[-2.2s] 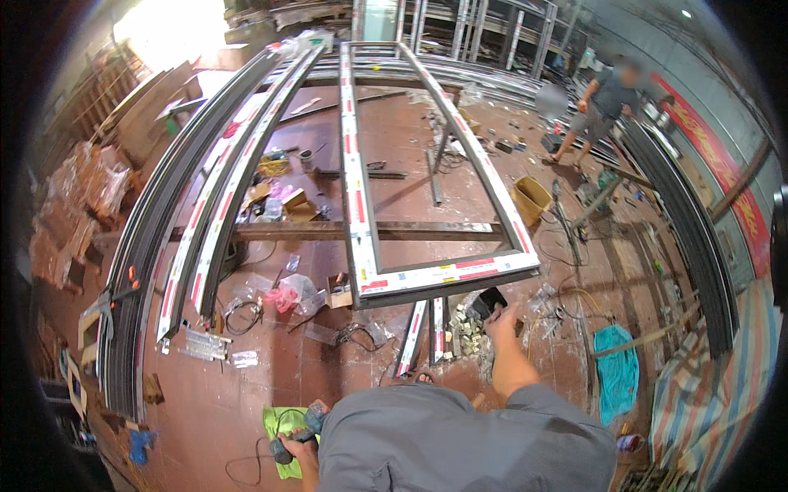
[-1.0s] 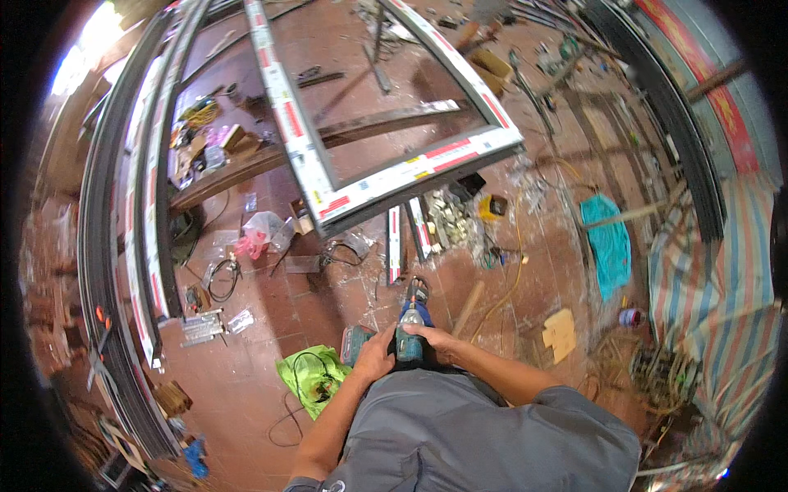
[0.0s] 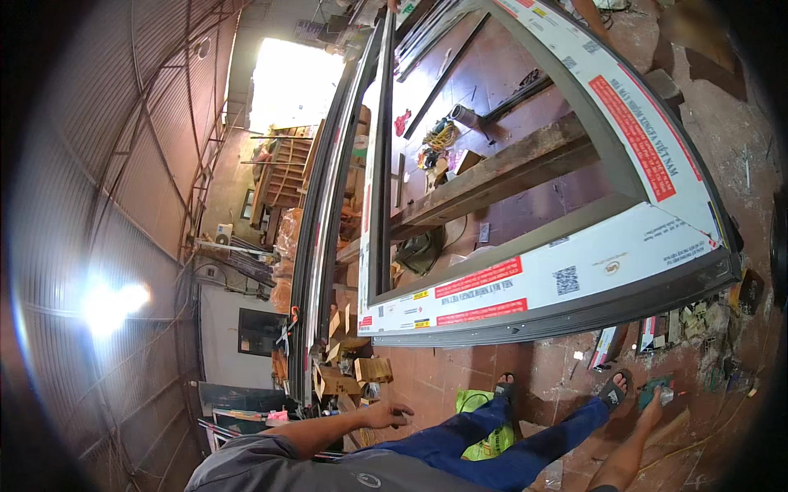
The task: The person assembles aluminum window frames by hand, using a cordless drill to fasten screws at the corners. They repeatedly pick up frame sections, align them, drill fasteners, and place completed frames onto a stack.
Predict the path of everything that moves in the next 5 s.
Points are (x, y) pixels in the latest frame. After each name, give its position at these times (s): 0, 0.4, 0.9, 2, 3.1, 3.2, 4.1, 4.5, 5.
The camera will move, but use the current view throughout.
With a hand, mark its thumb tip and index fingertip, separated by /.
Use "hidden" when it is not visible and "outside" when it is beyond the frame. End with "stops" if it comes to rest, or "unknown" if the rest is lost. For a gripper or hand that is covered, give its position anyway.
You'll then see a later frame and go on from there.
long aluminum profile with white film: (337, 197) (337, 197) (337, 197) (340, 195) (343, 161) (348, 155) (407, 96) (384, 90) (391, 84)
long aluminum profile with white film: (319, 213) (319, 213) (319, 213) (319, 213) (319, 213) (319, 213) (332, 242) (335, 234) (333, 225)
left hand: (406, 423)/(411, 415) (403, 398)/(411, 388) (381, 366)/(390, 356) (358, 316)/(348, 306) (355, 332)/(348, 308) (366, 329)/(357, 309) (328, 324)/(318, 322) (340, 341)/(334, 330) (345, 348)/(341, 325)
right hand: (658, 379)/(650, 388) (630, 404)/(624, 410) (467, 347)/(469, 340) (479, 357)/(482, 365) (498, 358)/(503, 368) (481, 351)/(486, 363) (486, 325)/(495, 313) (464, 312)/(483, 308) (491, 326)/(512, 307)

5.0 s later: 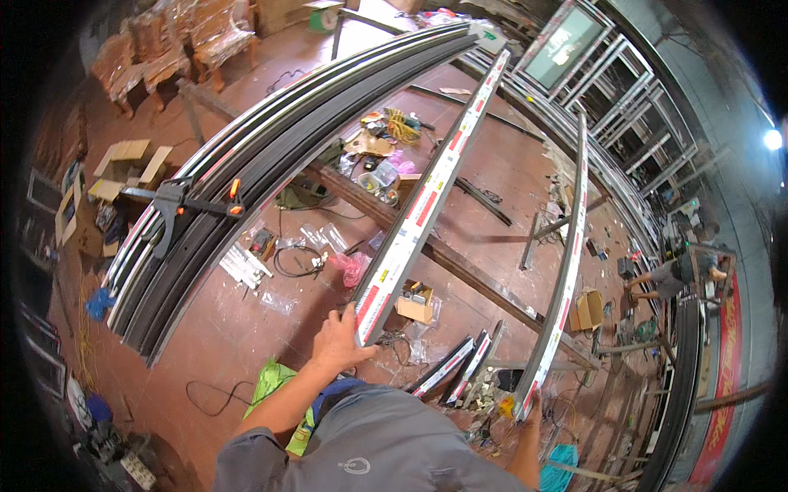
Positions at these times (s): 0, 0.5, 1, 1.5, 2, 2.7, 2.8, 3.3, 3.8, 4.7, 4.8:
teal cordless drill: (471, 434) (471, 434) (471, 434) (471, 434) (471, 434) (471, 434) (471, 434) (471, 434) (468, 429) (608, 444) (608, 447)
long aluminum profile with white film: (575, 234) (576, 257) (576, 255) (575, 282) (559, 304) (562, 296) stops
long aluminum profile with white film: (433, 191) (479, 184) (546, 224) (577, 285) (573, 295) (557, 264) (551, 256) (514, 227) (475, 222) (542, 282) (533, 296)
left hand: (375, 353)/(348, 304) (341, 319)/(331, 266) (426, 366)/(421, 350) (474, 391)/(467, 365) (467, 394)/(483, 364) (461, 363)/(478, 331) (459, 357)/(473, 326) (451, 351)/(456, 317) (451, 351)/(430, 320) (468, 369)/(460, 323) (467, 368)/(458, 326)
right hand: (538, 393)/(531, 384) (527, 389)/(517, 383) (514, 376)/(502, 374) (513, 380)/(501, 375) (518, 388)/(500, 388) (474, 464)/(471, 462) (487, 453)/(484, 452) (492, 427)/(486, 435) (456, 429)/(455, 438) (586, 447)/(581, 446) (583, 449)/(577, 447)

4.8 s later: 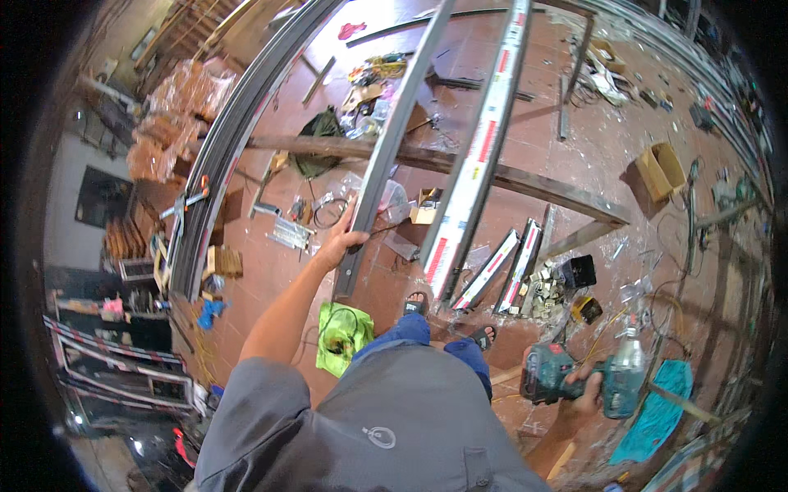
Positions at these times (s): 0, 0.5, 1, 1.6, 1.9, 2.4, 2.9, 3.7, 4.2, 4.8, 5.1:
teal cordless drill: (582, 379) (379, 319) (342, 299) (350, 300) (342, 283) (310, 244) (313, 257) (308, 270) (353, 301) (290, 258) (315, 227)
long aluminum profile with white film: (392, 135) (373, 151) (363, 161) (363, 161) (365, 162) (366, 159) (368, 159) (367, 166) (355, 170) (357, 163) (331, 153)
left hand: (362, 238)/(353, 200) (355, 221)/(364, 201) (356, 220)/(367, 200) (358, 221)/(369, 202) (362, 223)/(367, 201) (368, 224)/(371, 203) (370, 227)/(372, 205) (358, 224)/(365, 198) (329, 245)/(345, 235) (325, 292)/(319, 285) (325, 289)/(317, 281)
right hand: (596, 374)/(586, 370) (399, 352)/(409, 332) (377, 344)/(382, 319) (387, 345)/(391, 322) (389, 327)/(396, 304) (362, 278)/(367, 259) (372, 278)/(370, 254) (364, 302)/(362, 277) (399, 325)/(403, 319) (344, 283)/(343, 243) (362, 231)/(338, 193)

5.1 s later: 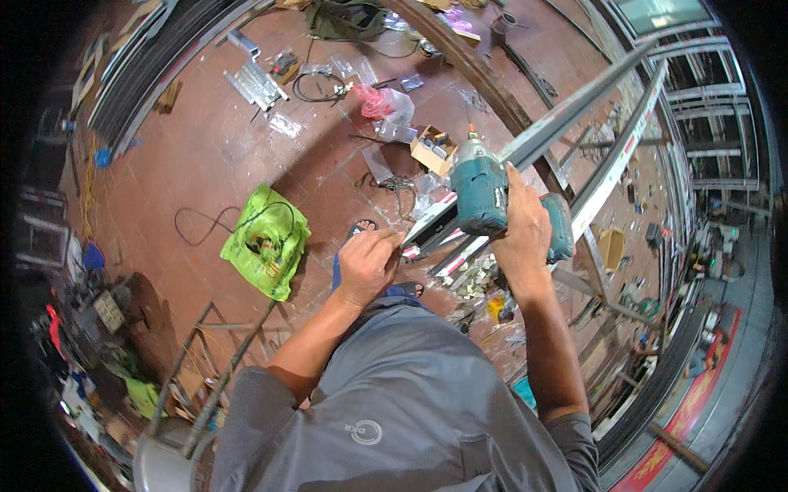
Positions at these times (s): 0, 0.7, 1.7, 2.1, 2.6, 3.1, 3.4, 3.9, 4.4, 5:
teal cordless drill: (485, 197) (514, 180) (511, 181) (499, 179) (484, 190) (544, 333) (557, 384) (501, 380) (448, 344) (442, 322)
long aluminum profile with white film: (548, 129) (547, 134) (548, 133) (550, 126) (562, 119) (557, 129) (554, 125) (604, 153) (626, 250) hidden
small metal corner connector: hidden (377, 253) (375, 268) (386, 251) hidden hidden hidden (452, 305) (496, 341) (494, 288)
left hand: (398, 248)/(401, 237) (376, 263)/(372, 257) (388, 281)/(385, 260) (375, 256)/(392, 251) (426, 245)/(434, 229) (419, 252)/(422, 242) (409, 249)/(408, 239) (480, 292)/(450, 291) (505, 334)/(496, 339) (501, 286)/(491, 290)
right hand: (500, 220)/(513, 166) (478, 197)/(493, 177) (478, 197)/(490, 184) (478, 200)/(488, 177) (483, 207)/(501, 168) (541, 329)/(543, 316) (582, 381)/(581, 359) (526, 384)/(524, 375) (463, 342)/(462, 344) (449, 324)/(447, 328)

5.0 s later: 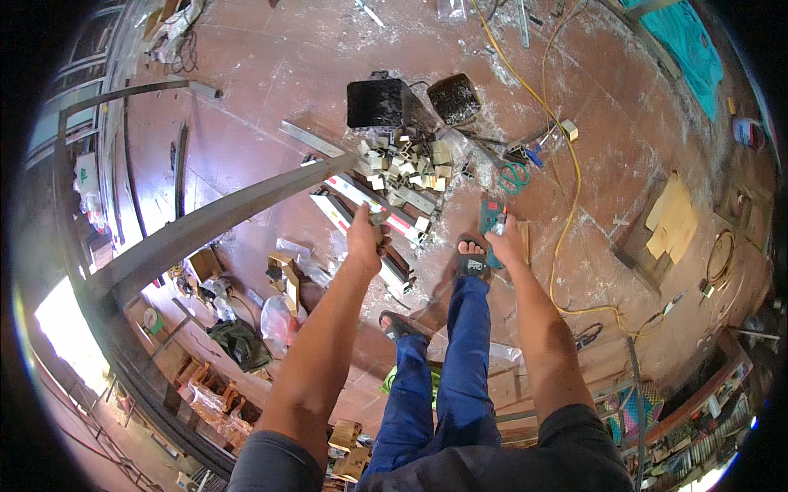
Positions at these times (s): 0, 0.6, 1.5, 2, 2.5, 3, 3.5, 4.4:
long aluminum profile with white film: hidden hidden (120, 461) (145, 433) (152, 438) (158, 444) (168, 456) outside
left hand: (365, 204)/(382, 215) (350, 156)/(357, 157) (222, 480)/(205, 476) (259, 466)/(241, 457) (315, 488)/(302, 470) (332, 487)/(315, 486) outside outside
right hand: (489, 233)/(504, 221) (489, 223)/(508, 205) (490, 278)/(493, 287) (361, 365)/(370, 366) (412, 386)/(426, 372) (197, 430)/(196, 413) (240, 453)/(255, 435) unknown

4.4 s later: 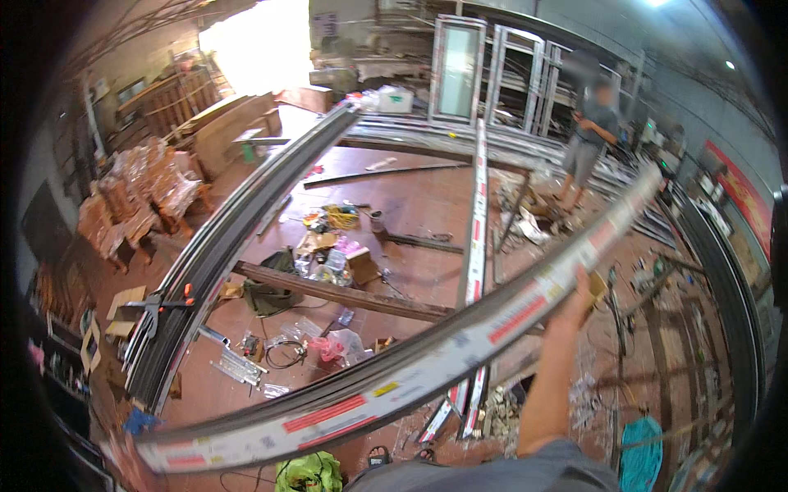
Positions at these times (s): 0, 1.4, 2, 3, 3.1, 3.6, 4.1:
long aluminum profile with white film: (474, 338) (466, 267) (474, 257) (353, 271) (353, 270) (388, 245) (371, 261)
left hand: (144, 415)/(118, 393) (451, 233)/(463, 242) (502, 372)/(500, 400) (316, 327)/(322, 337) (310, 334)/(316, 343) (309, 356)/(288, 323) (253, 342)/(255, 354)
right hand: (583, 264)/(566, 258) (585, 465)/(585, 456) (514, 415)/(514, 399) outside outside (487, 490)/outside (503, 464)/(505, 470)

